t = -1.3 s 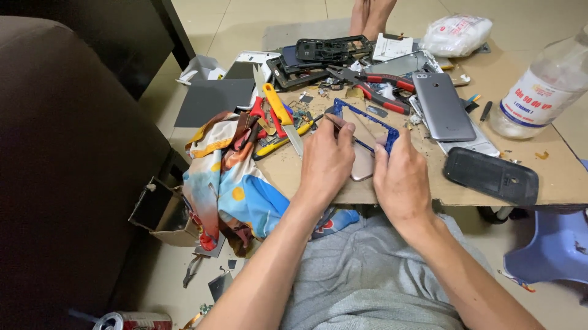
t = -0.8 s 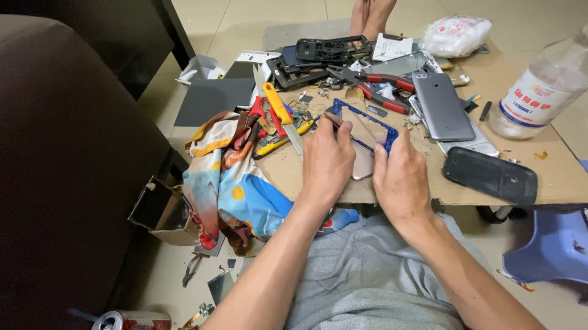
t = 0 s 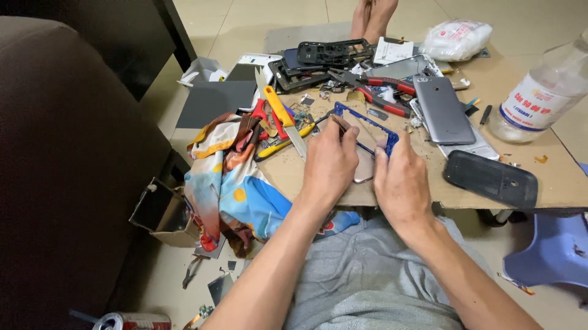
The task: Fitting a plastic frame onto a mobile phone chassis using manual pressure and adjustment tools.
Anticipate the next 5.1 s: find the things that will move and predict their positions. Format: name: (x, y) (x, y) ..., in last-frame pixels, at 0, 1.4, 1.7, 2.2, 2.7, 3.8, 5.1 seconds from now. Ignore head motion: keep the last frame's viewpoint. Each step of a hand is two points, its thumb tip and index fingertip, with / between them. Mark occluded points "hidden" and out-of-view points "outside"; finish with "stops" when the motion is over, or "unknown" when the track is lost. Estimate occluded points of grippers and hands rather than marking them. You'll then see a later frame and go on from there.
left hand: (354, 128)/(350, 136) (343, 125)/(346, 133) (345, 128)/(348, 138) (344, 131)/(346, 138) (342, 124)/(343, 129) (352, 129)/(351, 134) (348, 127)/(349, 131)
right hand: (381, 148)/(384, 143) (383, 149)/(388, 141) (384, 150)/(390, 139) (382, 150)/(394, 134) (380, 149)/(386, 140) stops

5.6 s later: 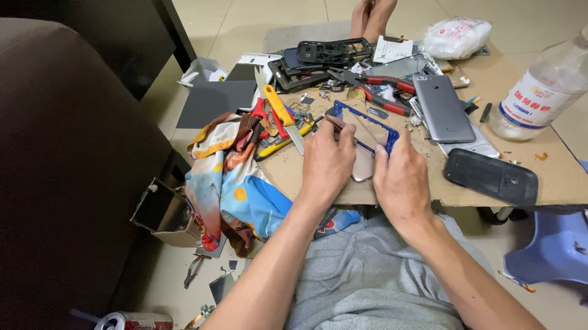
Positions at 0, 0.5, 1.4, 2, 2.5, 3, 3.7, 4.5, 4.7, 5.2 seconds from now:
thin metal pry tool: (336, 125) (339, 125) (334, 137) (338, 145) (334, 142) (333, 143) (333, 144) (333, 145) (331, 144) (332, 158)
left hand: (351, 127)/(350, 133) (347, 131)/(347, 136) (350, 142)/(349, 134) (350, 149)/(352, 143) (352, 146)/(353, 139) (352, 145)/(353, 137) (349, 144)/(353, 139) (344, 146)/(346, 138) (344, 145)/(343, 137) (330, 152)/(330, 150)

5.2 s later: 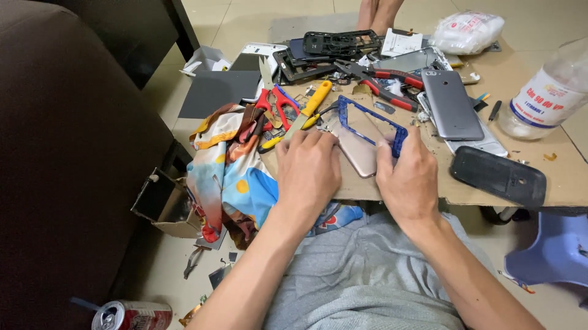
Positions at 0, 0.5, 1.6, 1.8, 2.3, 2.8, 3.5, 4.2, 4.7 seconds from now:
thin metal pry tool: (346, 156) (355, 173) stops
left hand: (335, 148)/(336, 146) (332, 127)/(316, 127) (347, 140)/(351, 141) (351, 137)/(351, 136) (350, 131)/(349, 138) (353, 137)/(354, 147) stops
right hand: (383, 143)/(390, 139) (395, 135)/(397, 132) stops

